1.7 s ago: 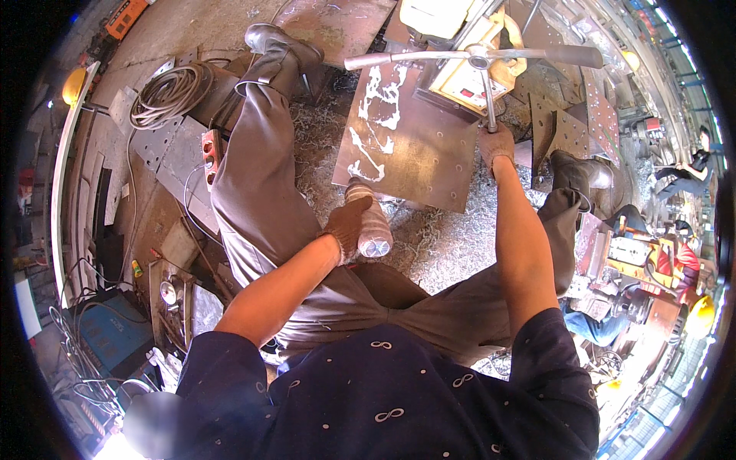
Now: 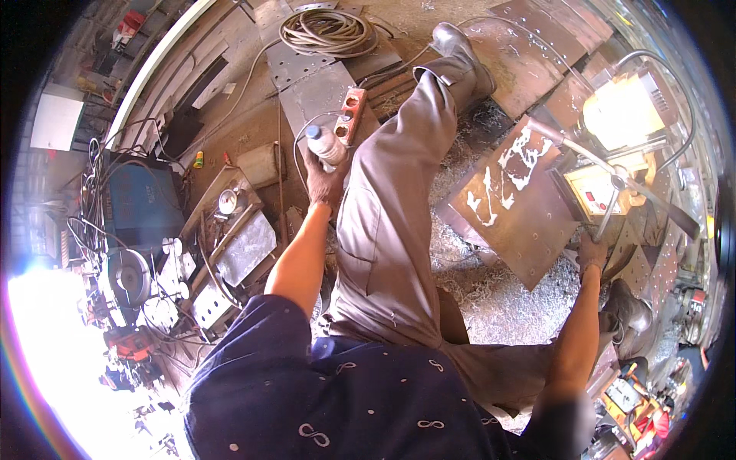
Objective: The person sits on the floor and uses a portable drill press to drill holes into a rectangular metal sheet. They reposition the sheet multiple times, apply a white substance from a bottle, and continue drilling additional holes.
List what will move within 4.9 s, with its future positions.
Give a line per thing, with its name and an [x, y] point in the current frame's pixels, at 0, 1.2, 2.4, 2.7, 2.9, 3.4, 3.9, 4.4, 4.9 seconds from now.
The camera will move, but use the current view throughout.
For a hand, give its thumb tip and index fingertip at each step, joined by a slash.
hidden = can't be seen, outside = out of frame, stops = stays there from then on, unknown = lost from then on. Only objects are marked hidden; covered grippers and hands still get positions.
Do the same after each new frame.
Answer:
three-spoke drill press feed handle: [620, 178] [624, 167] [616, 164] [616, 166] [615, 163] [609, 160] [610, 160] [615, 165] [617, 168]
left hand: [335, 162]/[304, 150] [655, 113]/[632, 100] [579, 92]/[563, 97] [581, 94]/[563, 97] [565, 94]/[551, 99] [555, 91]/[541, 98] [584, 91]/[572, 77] [545, 167]/[535, 168] [533, 228]/[521, 229]
right hand: [579, 225]/[582, 226] [628, 241]/[630, 234] [567, 188]/[578, 184] [568, 189]/[577, 185] [575, 196]/[584, 187] [570, 199]/[573, 186] [613, 222]/[619, 224] [635, 223]/[639, 226] [638, 223]/[643, 227]

